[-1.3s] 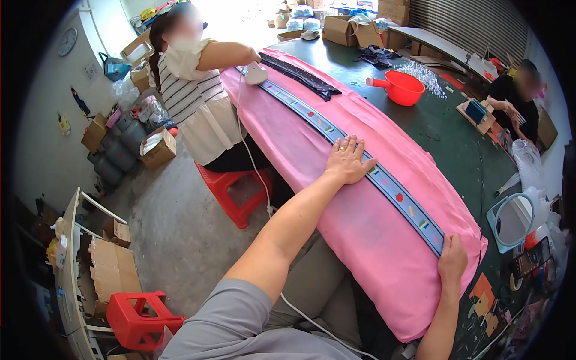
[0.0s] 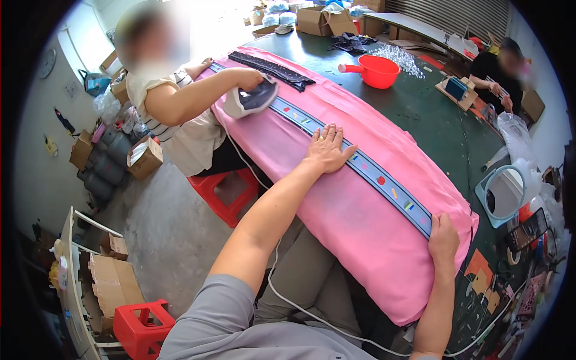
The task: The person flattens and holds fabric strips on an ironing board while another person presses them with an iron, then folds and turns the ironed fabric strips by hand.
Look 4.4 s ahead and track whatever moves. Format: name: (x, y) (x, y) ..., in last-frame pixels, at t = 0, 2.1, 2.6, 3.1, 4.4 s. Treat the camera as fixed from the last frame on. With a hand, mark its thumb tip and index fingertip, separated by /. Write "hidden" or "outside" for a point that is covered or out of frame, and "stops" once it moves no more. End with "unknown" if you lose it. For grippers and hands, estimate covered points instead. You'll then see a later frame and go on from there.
blue patterned fabric strip: (333, 144) hidden (344, 158) (180, 118) (180, 118)

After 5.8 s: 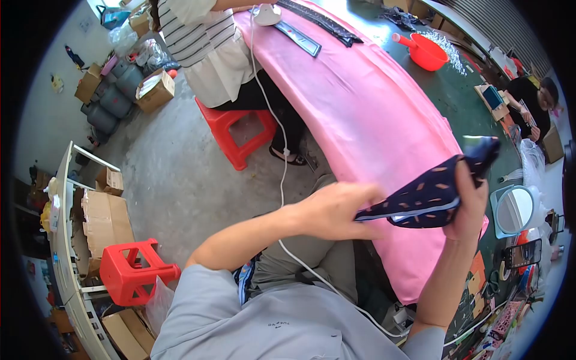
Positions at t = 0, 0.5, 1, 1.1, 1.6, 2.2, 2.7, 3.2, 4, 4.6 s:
blue patterned fabric strip: (423, 198) (369, 204) (385, 192) (394, 191) (449, 168) (435, 83) (408, 102) stops
left hand: (373, 220)/(369, 208) (299, 176)/(303, 173) (390, 164)/(394, 158) (388, 173)/(389, 167) (376, 209)/(381, 192) (410, 59)/(419, 54) (420, 161)/(411, 164) (427, 157)/(433, 157) (413, 150)/(418, 143) (417, 150)/(423, 145)
right hand: (461, 164)/(455, 161) (510, 175)/(504, 177) (380, 192)/(377, 194) (409, 172)/(403, 180) (486, 157)/(474, 167) (445, 188)/(443, 171) (449, 171)/(447, 159) (457, 172)/(450, 161) (443, 177)/(435, 176) (431, 182)/(427, 180)

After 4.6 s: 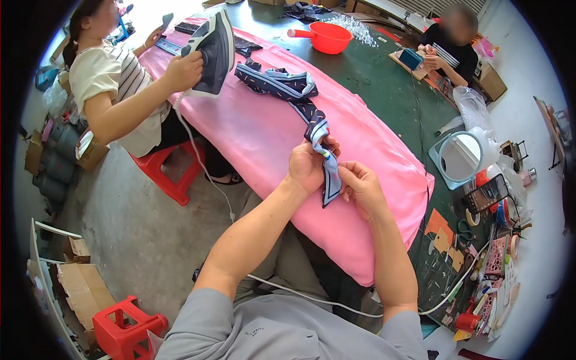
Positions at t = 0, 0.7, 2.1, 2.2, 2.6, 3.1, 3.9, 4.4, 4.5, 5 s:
left hand: (320, 141)/(325, 134) (345, 152)/(349, 155) (342, 156)/(344, 165) (342, 156)/(343, 165) (351, 165)/(348, 169) (349, 164)/(347, 165) (358, 192)/(356, 196) (356, 197)/(357, 196) (347, 186)/(348, 184) (325, 167)/(326, 166)
right hand: (343, 168)/(340, 167) (354, 162)/(357, 154) (358, 160)/(352, 161) (359, 160)/(353, 161) (365, 158)/(358, 160) (361, 161)/(356, 164) (383, 161)/(374, 161) (391, 159)/(385, 165) stops

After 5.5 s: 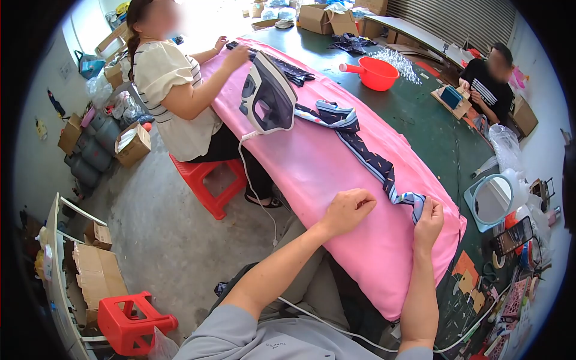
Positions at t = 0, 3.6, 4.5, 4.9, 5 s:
blue patterned fabric strip: (348, 135) (332, 141) (357, 160) (350, 156) (350, 156)
left hand: (370, 204)/(370, 203) (370, 205)/(371, 204) (358, 141)/(352, 127) (355, 147)/(342, 130) (355, 147)/(342, 129)
right hand: (430, 199)/(424, 206) (428, 209)/(427, 216) (428, 216)/(429, 224) unknown

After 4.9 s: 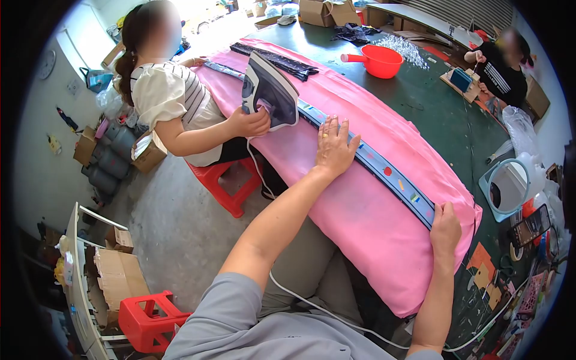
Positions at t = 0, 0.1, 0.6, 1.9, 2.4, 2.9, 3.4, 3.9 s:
blue patterned fabric strip: (356, 147) (355, 146) (354, 148) hidden (345, 139) (342, 138) (346, 142) (341, 137)

